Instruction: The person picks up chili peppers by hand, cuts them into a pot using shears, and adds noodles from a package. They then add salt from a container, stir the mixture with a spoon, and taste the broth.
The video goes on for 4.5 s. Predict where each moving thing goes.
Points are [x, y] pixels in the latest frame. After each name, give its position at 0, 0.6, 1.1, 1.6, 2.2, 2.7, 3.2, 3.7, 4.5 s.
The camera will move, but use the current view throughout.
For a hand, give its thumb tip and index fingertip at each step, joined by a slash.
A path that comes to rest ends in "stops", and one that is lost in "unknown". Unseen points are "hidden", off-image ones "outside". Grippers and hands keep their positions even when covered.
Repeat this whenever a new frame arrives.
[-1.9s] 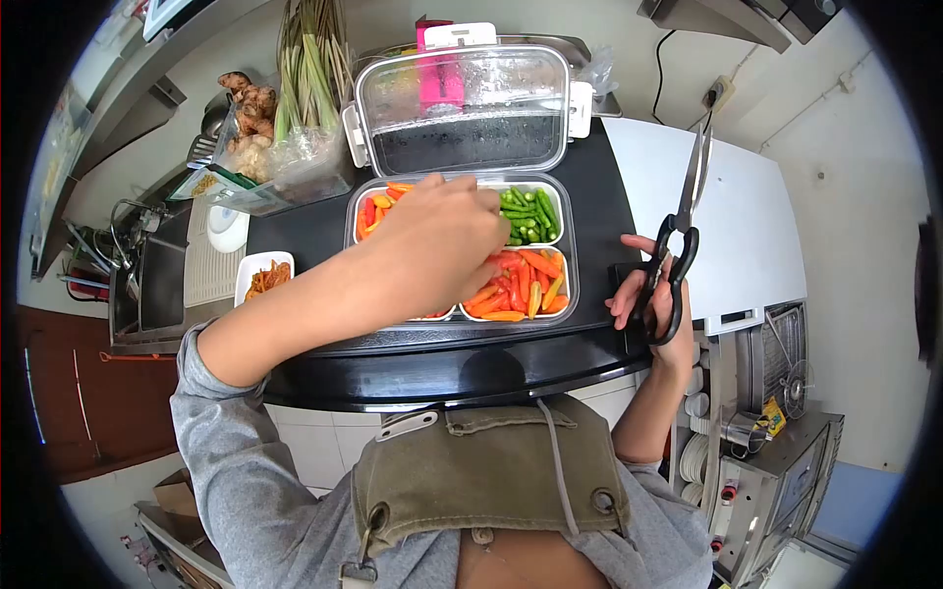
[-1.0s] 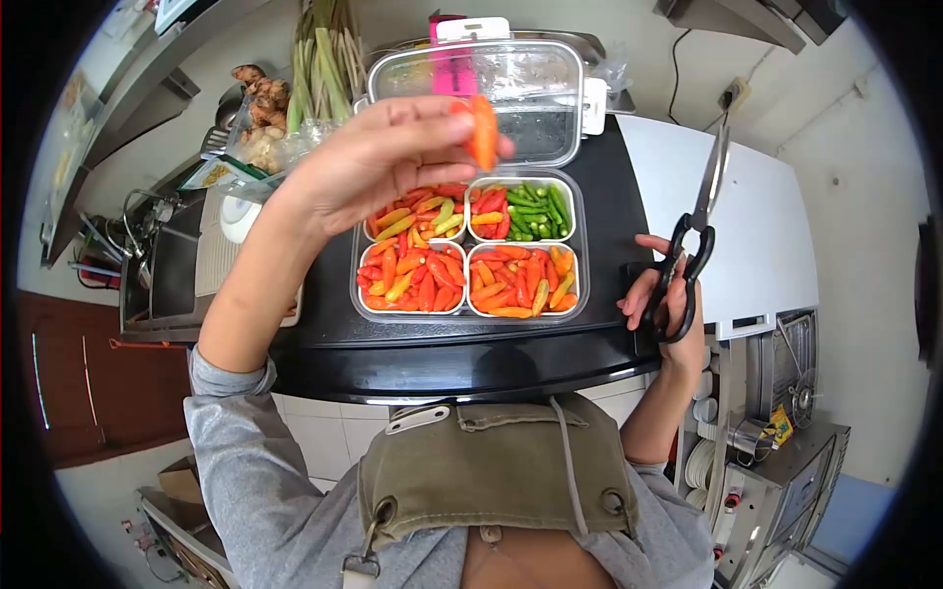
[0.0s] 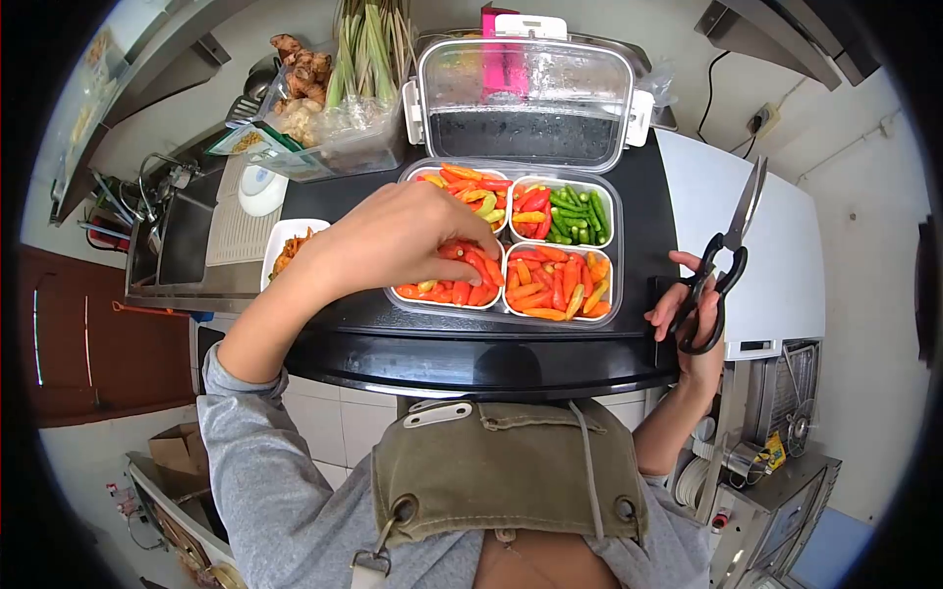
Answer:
black-handled kitchen shears: [728, 249] [729, 249] [730, 248] [730, 254] [657, 471] outside outside outside outside
small bunch of red-orange chili peppers: [405, 174] [426, 152] [397, 186] [356, 264] [589, 450] outside outside outside outside
left hand: [467, 273]/[484, 244] [429, 147]/[428, 173] [396, 121]/[418, 130] [327, 263]/[341, 216] [594, 448]/[610, 433] outside outside outside outside

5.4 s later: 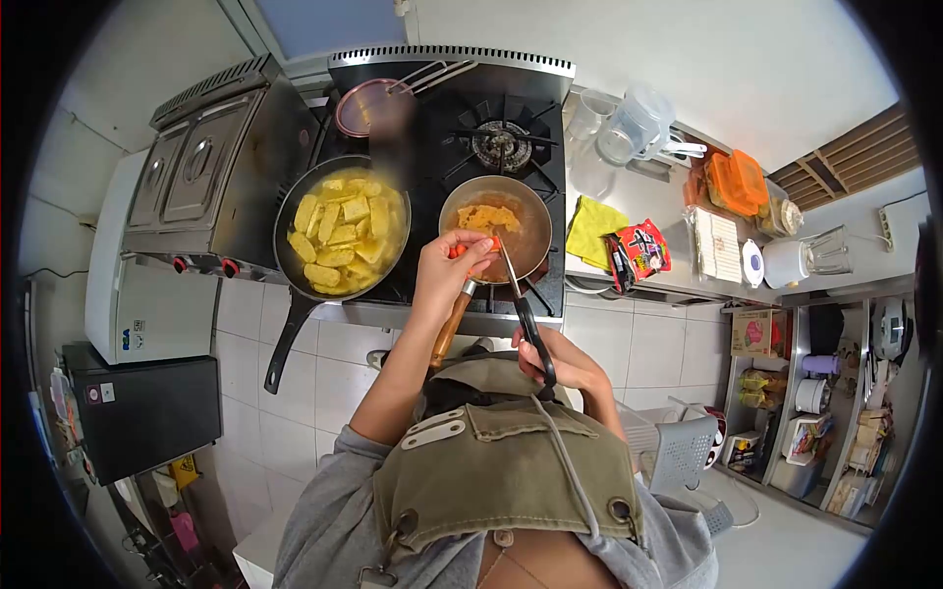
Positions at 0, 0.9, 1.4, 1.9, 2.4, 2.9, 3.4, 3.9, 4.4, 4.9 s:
right hand: [518, 345]/[519, 350] [501, 333]/[508, 351] [508, 336]/[516, 350] [505, 336]/[519, 351] [515, 337]/[535, 359] [511, 337]/[525, 357] [511, 345]/[519, 361] [517, 338]/[538, 365] [512, 338]/[524, 360] [509, 333]/[527, 356]

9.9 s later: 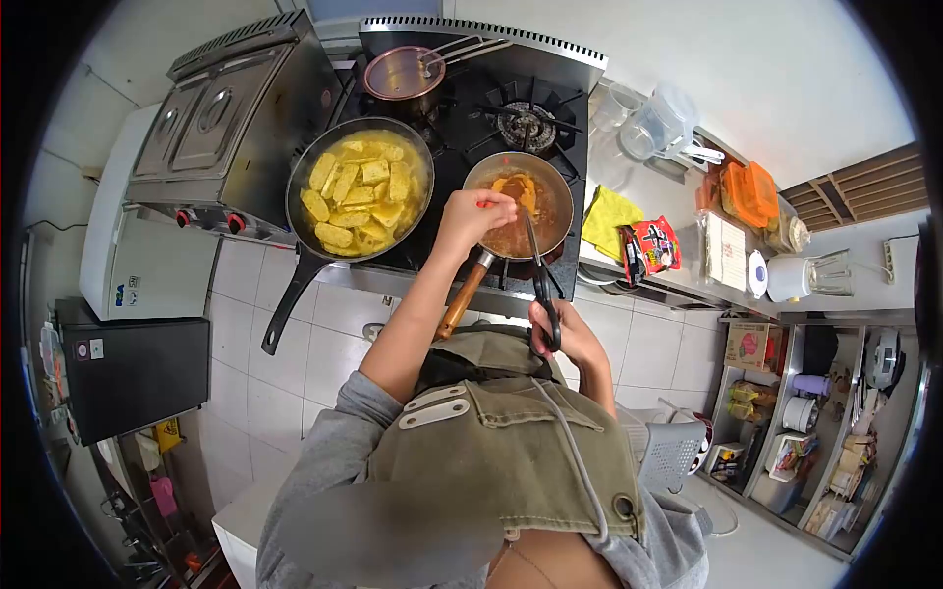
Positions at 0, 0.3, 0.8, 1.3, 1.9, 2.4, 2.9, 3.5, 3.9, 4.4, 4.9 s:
black-handled kitchen shears: [539, 274] [560, 276] [555, 277] [548, 283] [542, 280] [537, 275] [540, 270] [538, 274] [539, 275] [547, 272] [539, 275]
small bunch of red-orange chili peppers: [488, 205] [484, 219] [510, 219] [519, 224] [512, 216] [505, 213] [506, 210] [501, 209] [511, 213] [515, 215] [519, 215]
left hand: [510, 206]/[510, 204] [495, 204]/[500, 191] [516, 215]/[518, 216] [523, 221]/[523, 219] [521, 217]/[522, 216] [513, 213]/[516, 212] stops
right hand: [532, 303]/[537, 325] [553, 300]/[544, 326] [547, 310]/[545, 328] [541, 319]/[538, 331] [530, 313]/[535, 328] [535, 305]/[541, 338] [538, 303]/[546, 329] [530, 303]/[543, 329] [543, 307]/[547, 341] [536, 302]/[539, 323] [533, 308]/[530, 323]

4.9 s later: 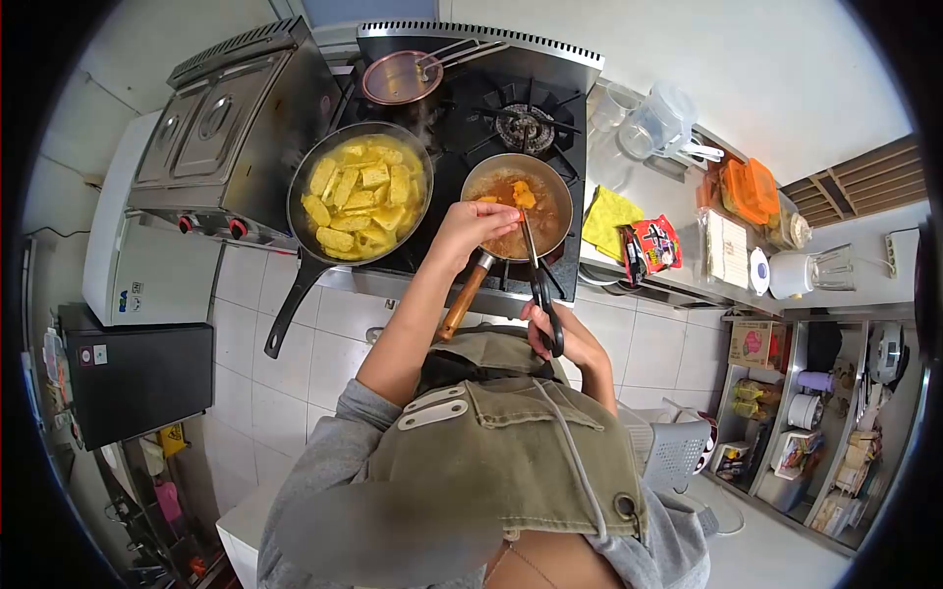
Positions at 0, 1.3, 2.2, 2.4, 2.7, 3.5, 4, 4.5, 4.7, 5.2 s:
right hand: [533, 308]/[530, 323] [528, 308]/[527, 322] [535, 309]/[539, 328] [538, 307]/[547, 334] [532, 303]/[535, 327] [527, 311]/[534, 330] [537, 305]/[536, 327] [534, 315]/[541, 338] [533, 314]/[546, 339] [530, 305]/[536, 328]

